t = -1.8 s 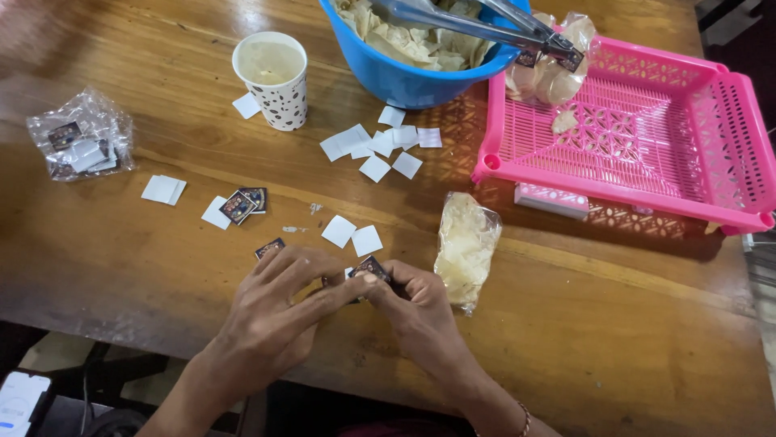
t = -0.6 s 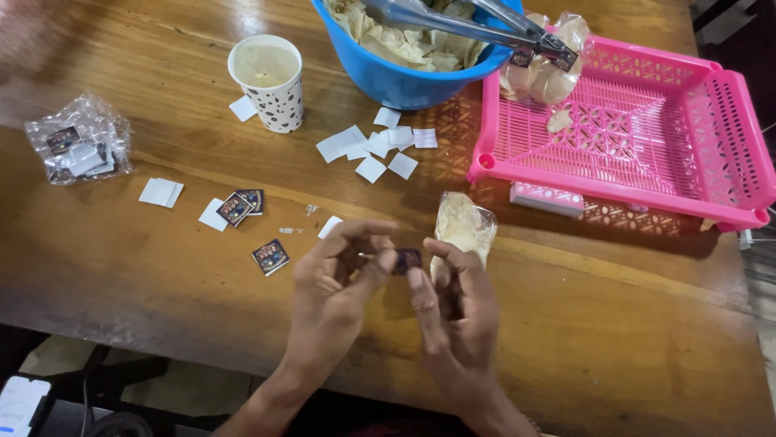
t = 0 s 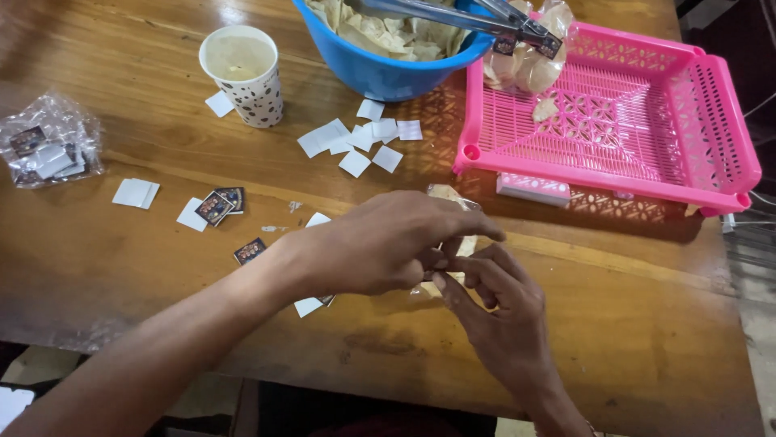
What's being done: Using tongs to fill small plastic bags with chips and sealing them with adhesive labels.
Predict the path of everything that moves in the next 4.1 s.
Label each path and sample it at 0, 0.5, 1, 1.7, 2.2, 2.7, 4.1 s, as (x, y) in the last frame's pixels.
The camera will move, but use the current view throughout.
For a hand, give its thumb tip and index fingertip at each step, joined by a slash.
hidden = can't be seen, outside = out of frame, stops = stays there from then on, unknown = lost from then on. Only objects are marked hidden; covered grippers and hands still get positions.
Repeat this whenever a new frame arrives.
clear bag filled with chips: (446, 243) (446, 243) (446, 243) (452, 238) (443, 239) (442, 242) (436, 278)
dark printed square label: (433, 269) (465, 243) (466, 240) (453, 239) (448, 243) (450, 244) (438, 280)
left hand: (418, 264)/(499, 236) (423, 212)/(491, 186) (419, 260)/(453, 248) (425, 265)/(449, 253) (423, 278)/(433, 256) (455, 247)/(410, 159) (439, 288)/(437, 235)
right hand: (440, 278)/(444, 266) (476, 252)/(472, 257) (466, 247)/(463, 244) (464, 253)/(466, 232) (457, 254)/(461, 230) (472, 238)/(487, 204) (447, 283)/(447, 261)

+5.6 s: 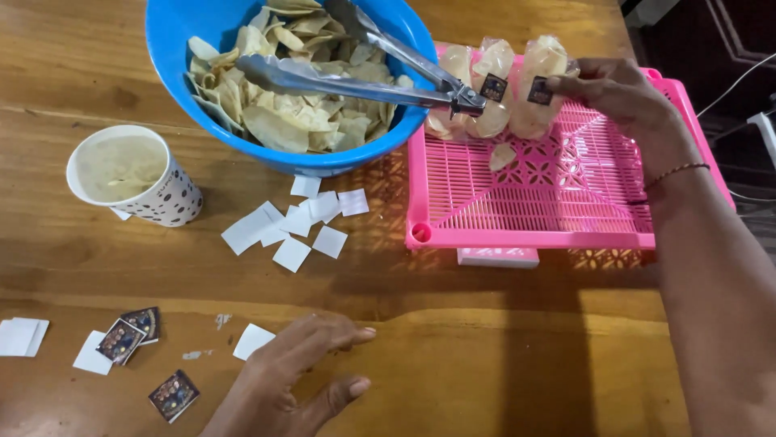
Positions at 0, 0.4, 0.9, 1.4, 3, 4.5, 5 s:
clear bag filled with chips: (538, 87) (529, 87) (521, 153) stops
dark printed square label: (541, 90) (532, 88) (525, 157) stops
empty clear plastic bag: hidden hidden hidden hidden (493, 261) (550, 265) (555, 227)
left hand: (366, 382)/(370, 332) (361, 392)/(363, 339) (362, 418)/(365, 378) outside (442, 288)/(471, 257) unknown
right hand: (550, 87)/(558, 97) (536, 84)/(548, 110) (583, 133)/(586, 133) (431, 355)/(425, 326) (502, 278)/(505, 276) (590, 261)/(584, 264) (591, 244)/(573, 285)

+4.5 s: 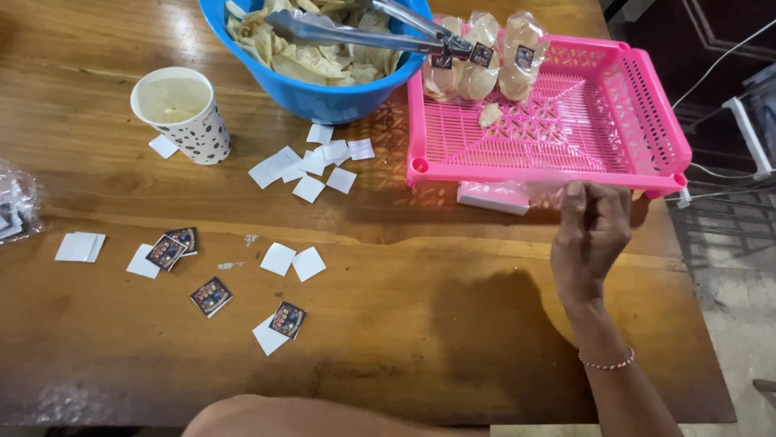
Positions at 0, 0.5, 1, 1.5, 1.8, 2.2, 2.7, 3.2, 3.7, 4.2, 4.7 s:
empty clear plastic bag: (543, 192) (546, 147) (515, 151) (513, 159) (537, 150) (536, 159) (543, 141) (481, 127) (481, 156) (485, 124) (496, 119)
right hand: (577, 184)/(572, 189) (576, 159)/(562, 195) (555, 148)/(534, 172) (554, 159)/(530, 181) (566, 157)/(542, 178) (585, 155)/(559, 177) (574, 160)/(545, 179) (541, 161)/(530, 147) (511, 182)/(489, 172) (536, 172)/(521, 172) (552, 160)/(541, 162)

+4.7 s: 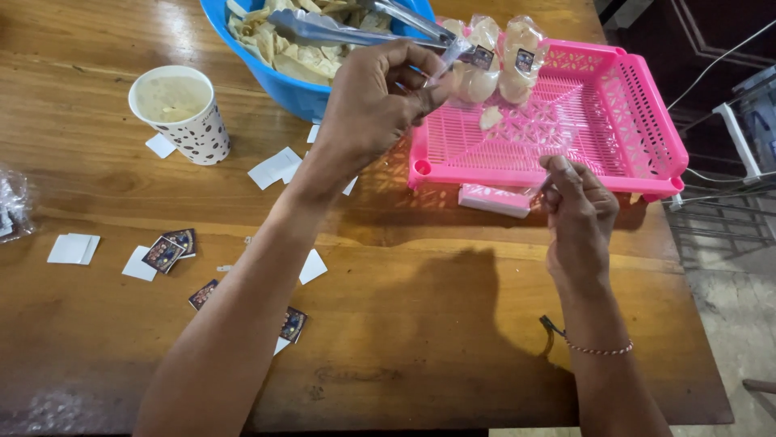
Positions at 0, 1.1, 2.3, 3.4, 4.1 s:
empty clear plastic bag: (503, 121) (542, 144) (531, 15) (531, 42) (497, 46)
left hand: (457, 89)/(442, 82) (452, 107)/(451, 107) (534, 60)/(508, 71) (478, 83)/(500, 66) (466, 88)/(490, 51)
right hand: (557, 162)/(546, 164) (592, 156)/(579, 159) (549, 50)/(534, 61) (541, 69)/(541, 77) (534, 69)/(527, 65)

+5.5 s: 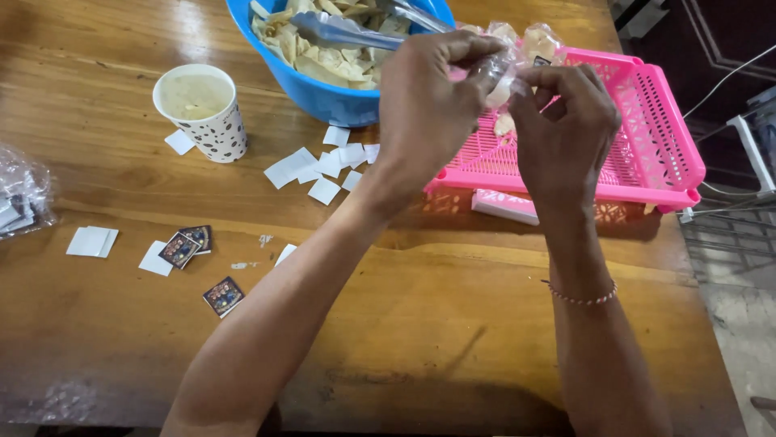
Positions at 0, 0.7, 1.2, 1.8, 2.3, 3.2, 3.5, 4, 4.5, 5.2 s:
empty clear plastic bag: (501, 70) (534, 86) (517, 64) (531, 69) (527, 66) (531, 83) (530, 82) (516, 91) (515, 89) (518, 96)
left hand: (493, 63)/(503, 46) (522, 61)/(497, 92) (496, 13)/(482, 59) (517, 48)/(501, 62) (520, 91)/(532, 23) (478, 108)/(533, 35) (484, 102)/(524, 33) (450, 93)/(496, 36) (454, 71)/(481, 68) (460, 104)/(490, 74)
right hand: (520, 86)/(521, 87) (561, 75)/(535, 66) (533, 90)/(552, 47) (560, 78)/(571, 64) (556, 84)/(559, 69) (540, 98)/(556, 71) (553, 83)/(552, 65) (554, 91)/(544, 65) (534, 93)/(542, 74) (538, 102)/(546, 67)

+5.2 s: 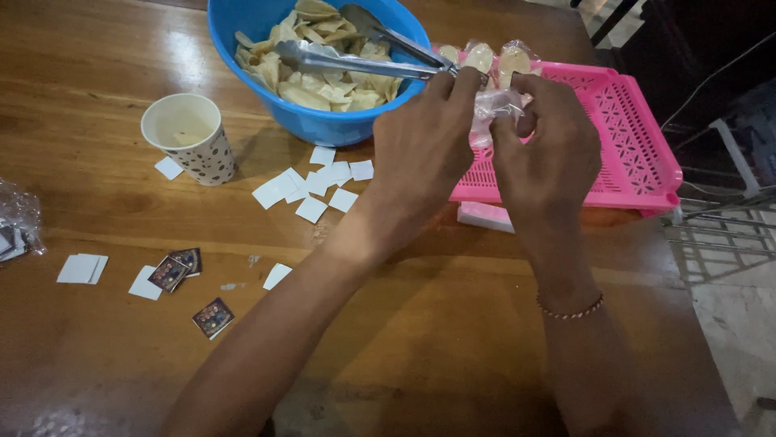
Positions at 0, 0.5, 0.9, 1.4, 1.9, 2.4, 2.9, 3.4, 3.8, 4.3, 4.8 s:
empty clear plastic bag: (493, 112) (496, 115) (482, 100) (496, 103) (501, 110) (500, 112) (500, 113) (488, 112) (505, 114) (496, 128) (479, 115)
left hand: (439, 121)/(465, 92) (447, 123)/(467, 90) (439, 111)/(445, 80) (462, 115)/(467, 92) (474, 119)/(479, 89) (471, 120)/(476, 93) (477, 120)/(481, 91) (468, 130)/(468, 88) (503, 124)/(486, 103) (468, 150)/(486, 132) (480, 154)/(487, 89)
right hand: (514, 117)/(518, 83) (513, 118)/(515, 85) (504, 125)/(479, 114) (502, 119)/(510, 112) (493, 126)/(505, 120) (492, 129)/(503, 130) (491, 126)/(500, 128) (492, 136)/(485, 119) (512, 128)/(499, 126) (526, 124)/(517, 164) (527, 132)/(515, 129)

